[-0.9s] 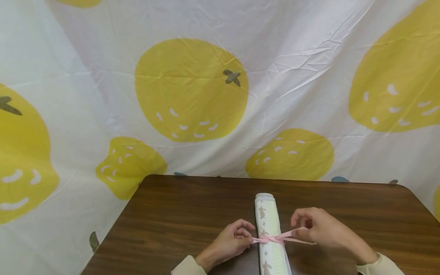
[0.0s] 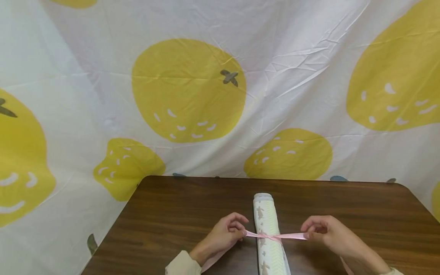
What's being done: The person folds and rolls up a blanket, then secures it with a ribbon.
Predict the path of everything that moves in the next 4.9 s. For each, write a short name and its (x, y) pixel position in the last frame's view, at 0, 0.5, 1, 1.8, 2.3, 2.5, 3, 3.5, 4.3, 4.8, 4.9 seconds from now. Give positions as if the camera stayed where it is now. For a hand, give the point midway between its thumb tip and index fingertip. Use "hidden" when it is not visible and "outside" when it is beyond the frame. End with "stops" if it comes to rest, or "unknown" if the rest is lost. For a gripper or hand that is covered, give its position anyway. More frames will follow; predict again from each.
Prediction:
left hand: (248, 223) (246, 223) (246, 227) (245, 229) (249, 234) (251, 237) (259, 236) (261, 228) stops
right hand: (300, 228) (302, 233) (303, 237) (302, 237) (301, 238) (301, 238) (301, 238) (302, 237) (309, 233) (290, 219) (284, 216)

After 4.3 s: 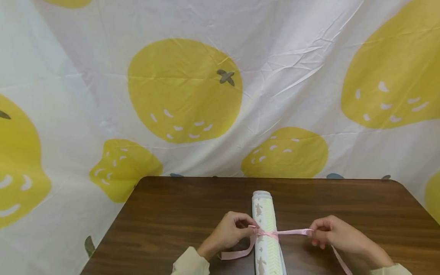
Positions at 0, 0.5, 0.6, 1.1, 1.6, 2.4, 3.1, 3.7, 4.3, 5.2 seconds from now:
pink ribbon: (267, 234) (267, 234) (267, 234) (266, 233) (264, 233) (264, 233) (264, 229) (264, 228) (263, 227) (258, 227)
left hand: (258, 224) (260, 224) (260, 224) (259, 224) (260, 224) (262, 221) (265, 217) (269, 209) (256, 205) (243, 219)
right hand: (307, 230) (288, 217) (281, 214) (260, 207) (262, 212) (265, 219) (261, 224) (263, 228) (264, 228) (264, 221)

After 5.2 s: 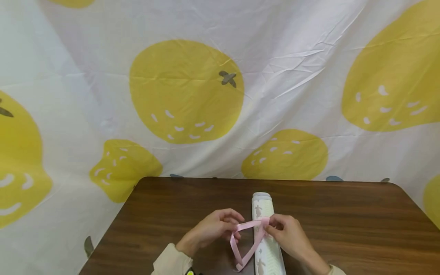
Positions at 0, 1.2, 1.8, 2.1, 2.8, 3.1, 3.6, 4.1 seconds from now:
pink ribbon: (258, 228) (264, 224) (264, 240) (261, 236) (260, 236) (261, 237) (264, 233) (267, 236)
left hand: (243, 220) (289, 255) (265, 226) (259, 214) (258, 212) (259, 214) (266, 227) (267, 231)
right hand: (264, 222) (263, 219) (262, 220) (259, 221) (263, 229) (264, 239) (266, 235) (267, 230)

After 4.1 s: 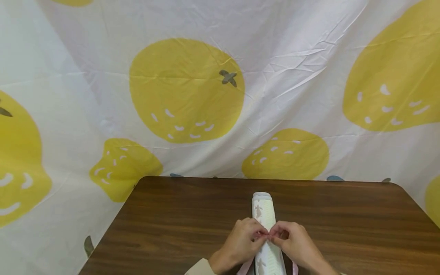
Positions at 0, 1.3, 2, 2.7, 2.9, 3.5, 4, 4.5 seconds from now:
left hand: (268, 231) (263, 229) (262, 223) (262, 222) (263, 222) (261, 222) stops

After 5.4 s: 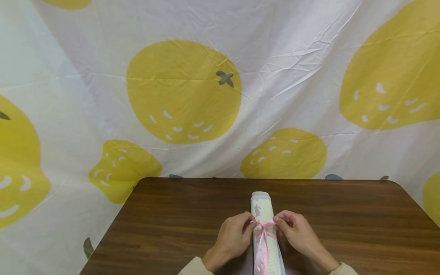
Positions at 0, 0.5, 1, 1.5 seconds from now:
right hand: (273, 216) (279, 218) (281, 223) unknown

